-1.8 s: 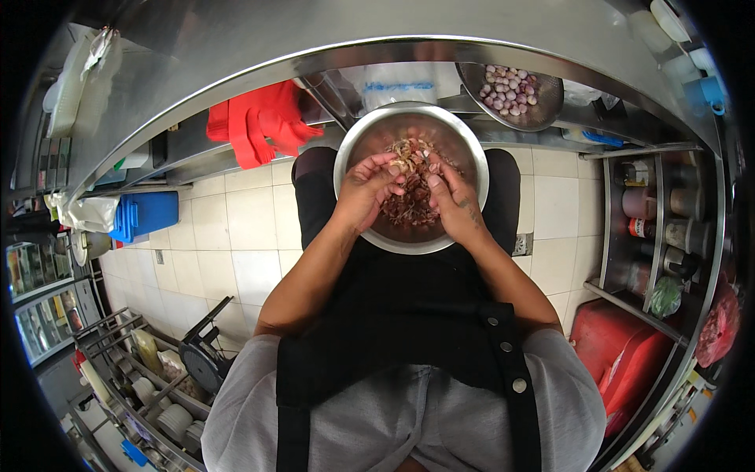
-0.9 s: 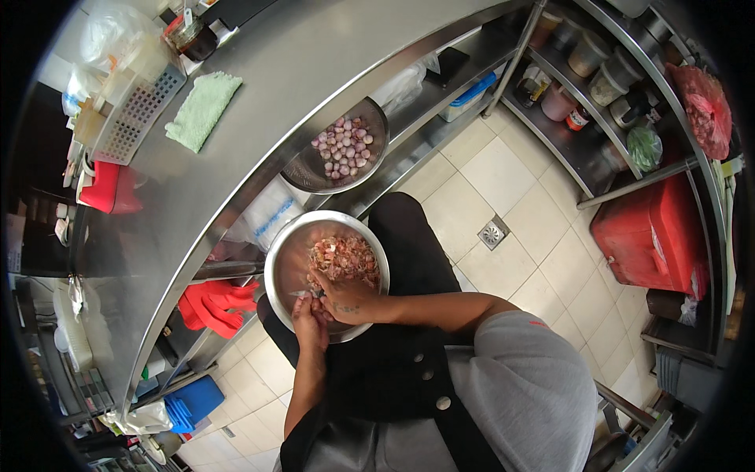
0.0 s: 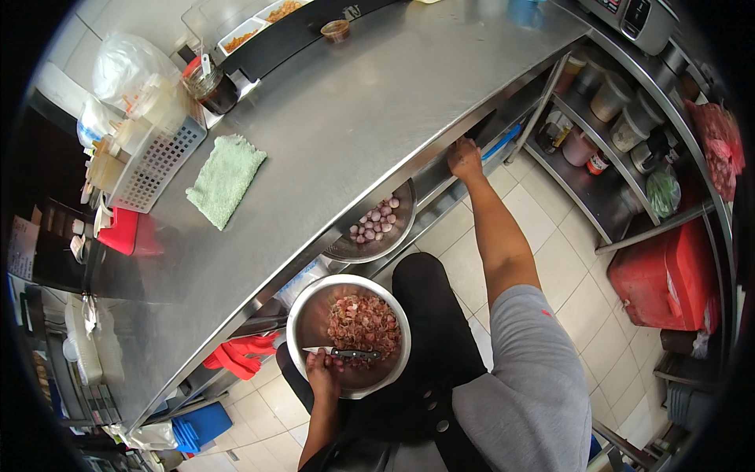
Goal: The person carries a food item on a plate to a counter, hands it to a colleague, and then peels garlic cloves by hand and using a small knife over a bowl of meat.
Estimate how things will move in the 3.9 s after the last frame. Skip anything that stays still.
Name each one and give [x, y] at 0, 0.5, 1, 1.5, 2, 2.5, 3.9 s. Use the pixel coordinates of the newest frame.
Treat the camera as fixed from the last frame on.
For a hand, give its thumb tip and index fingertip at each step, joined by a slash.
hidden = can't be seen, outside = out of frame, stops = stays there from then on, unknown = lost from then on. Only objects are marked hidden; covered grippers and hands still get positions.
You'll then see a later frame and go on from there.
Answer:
small black-handled knife: [341, 353] [338, 354] [334, 353] [344, 344] [359, 327] [336, 348] [347, 349]
small purple shallot: hidden hidden hidden hidden hidden [322, 353] [337, 351]
left hand: [321, 349]/[324, 354] [318, 353]/[322, 357] [315, 351]/[319, 354] [327, 341]/[330, 344] [321, 342]/[328, 332] [318, 355]/[317, 344] [337, 352]/[334, 348]
right hand: [452, 154]/[452, 139] [463, 142]/[482, 120] [461, 140]/[467, 119] [384, 323]/[390, 307] [352, 330]/[356, 304] [340, 353]/[333, 330] [344, 351]/[339, 339]

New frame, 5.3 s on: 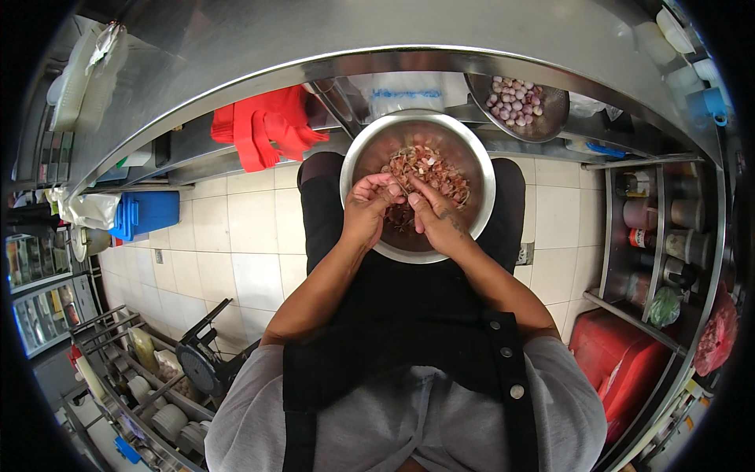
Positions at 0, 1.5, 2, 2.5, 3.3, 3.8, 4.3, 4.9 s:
small black-handled knife: [412, 191] [425, 182] [406, 186] [405, 186] [413, 186] [411, 184] [411, 188] [420, 186]
left hand: [394, 187]/[392, 176] [384, 173]/[388, 162] [389, 182]/[391, 176] [389, 183]/[387, 172] [395, 186]/[401, 177] stops

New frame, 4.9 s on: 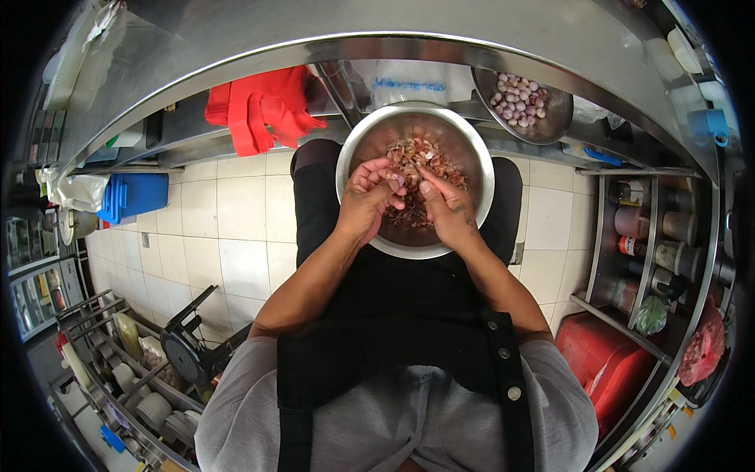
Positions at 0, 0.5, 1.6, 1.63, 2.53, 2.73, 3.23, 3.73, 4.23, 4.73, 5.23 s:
small black-handled knife: [420, 179] [406, 187] [406, 182] [405, 182] [426, 187] [427, 185] [425, 190] [425, 193] [423, 182] [415, 186] [423, 183]
small purple shallot: [398, 183] [397, 188] [400, 188] [399, 188] [399, 189] [403, 187] [409, 188] [411, 193] [403, 176] [402, 182] [406, 176]
left hand: [394, 181]/[394, 164] [395, 187]/[394, 172] [400, 189]/[397, 175] [398, 188]/[396, 175] [388, 189]/[407, 174] [389, 186]/[408, 171] [388, 165]/[417, 168] [400, 178]/[410, 176] [398, 180]/[400, 167] [398, 184]/[397, 170] [404, 177]/[402, 165]
right hand: [422, 188]/[414, 170] [414, 198]/[407, 174] [418, 195]/[411, 172] [418, 195]/[411, 172] [416, 194]/[415, 169] [418, 192]/[417, 168] [406, 201]/[417, 181] [412, 200]/[414, 180] [424, 192]/[421, 167] [422, 197]/[414, 173] [426, 176]/[419, 165]

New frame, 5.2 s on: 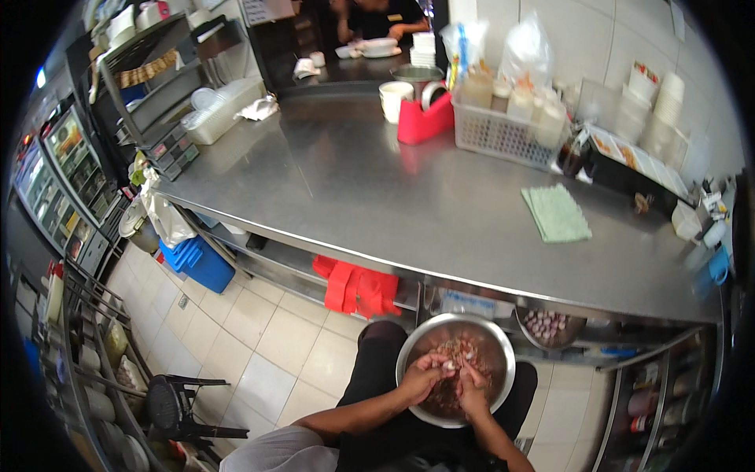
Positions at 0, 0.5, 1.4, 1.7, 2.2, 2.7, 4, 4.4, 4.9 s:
small black-handled knife: [459, 375] [456, 373] [450, 369] [446, 366] [468, 370] [466, 384] [448, 374] [450, 377] [456, 395]
left hand: [447, 368]/[447, 360] [439, 368]/[441, 359] [440, 368]/[442, 356] [438, 366]/[438, 355] [433, 362]/[438, 354] [439, 374]/[445, 373] stops
right hand: [463, 371]/[459, 362] [465, 375]/[464, 363] [454, 380]/[457, 359] [452, 378]/[452, 359] [468, 369]/[468, 358] [451, 382]/[458, 373] [450, 382]/[450, 366] [453, 378]/[447, 368] [457, 375]/[446, 375]

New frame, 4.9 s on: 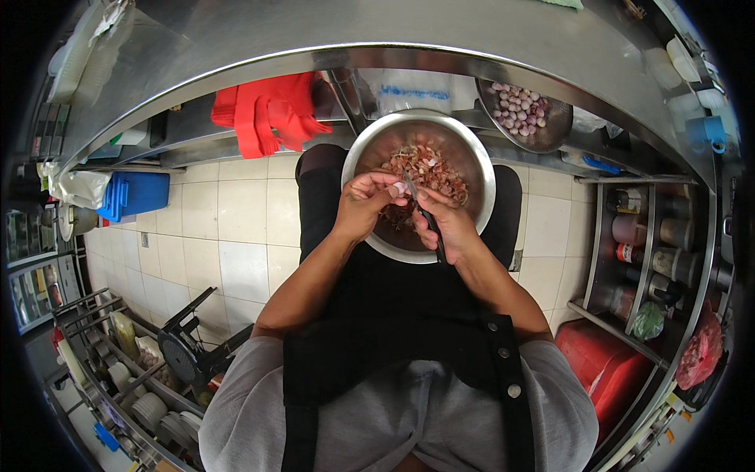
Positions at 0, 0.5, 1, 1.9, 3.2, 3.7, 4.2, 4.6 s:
small black-handled knife: [428, 219] [416, 189] [441, 198] [435, 205] [492, 189] [486, 200] [447, 196] [449, 191]
small purple shallot: [401, 188] [403, 179] [389, 176] [396, 193] hidden hidden hidden hidden
left hand: [395, 188]/[397, 179] [398, 183]/[398, 173] [380, 178]/[386, 165] [390, 193]/[393, 185] [426, 204]/[432, 195] [393, 181]/[389, 170] [416, 184]/[423, 167] [413, 195]/[421, 175]
right hand: [423, 193]/[409, 194] [418, 193]/[412, 177] [442, 179]/[429, 170] [422, 202]/[426, 202] [482, 169]/[472, 169] [474, 176]/[465, 176] [428, 194]/[432, 179] [429, 189]/[432, 182]

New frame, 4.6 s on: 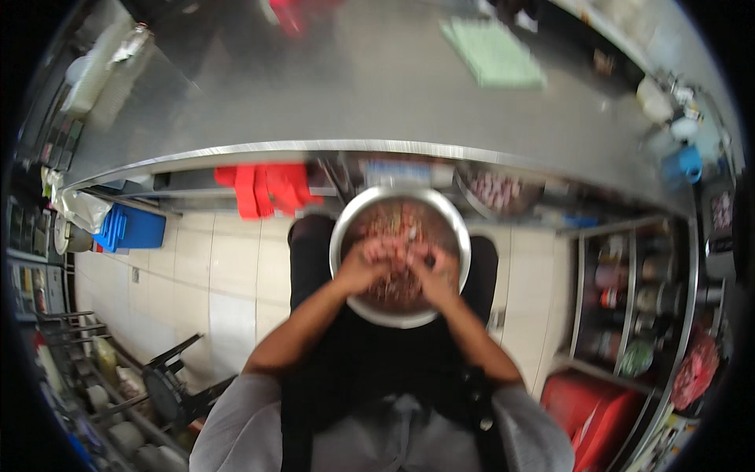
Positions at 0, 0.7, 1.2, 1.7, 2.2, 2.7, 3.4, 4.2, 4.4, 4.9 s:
small black-handled knife: [428, 258] [426, 245] [422, 249] [425, 249] [422, 251] [412, 242] [402, 257] [404, 255] [401, 246] [404, 249]
small reddish shallot: [396, 249] [397, 244] [393, 249] [401, 253] [391, 247] [386, 236] [390, 247] [397, 251] [392, 243] [386, 243]
left hand: [395, 263]/[402, 245] [403, 253]/[405, 240] [400, 260]/[398, 250] [406, 262]/[406, 252] [390, 250]/[393, 237] [380, 241]/[383, 228] [382, 250]/[383, 237] [398, 255]/[393, 245] [386, 246]/[384, 235] [384, 247]/[384, 235]
right hand: [409, 257]/[413, 251] [408, 245]/[411, 241] [403, 249]/[407, 245] [409, 246]/[413, 248] [405, 253]/[409, 252] [415, 241]/[412, 230] [406, 265]/[404, 240] [407, 253]/[402, 241] stops

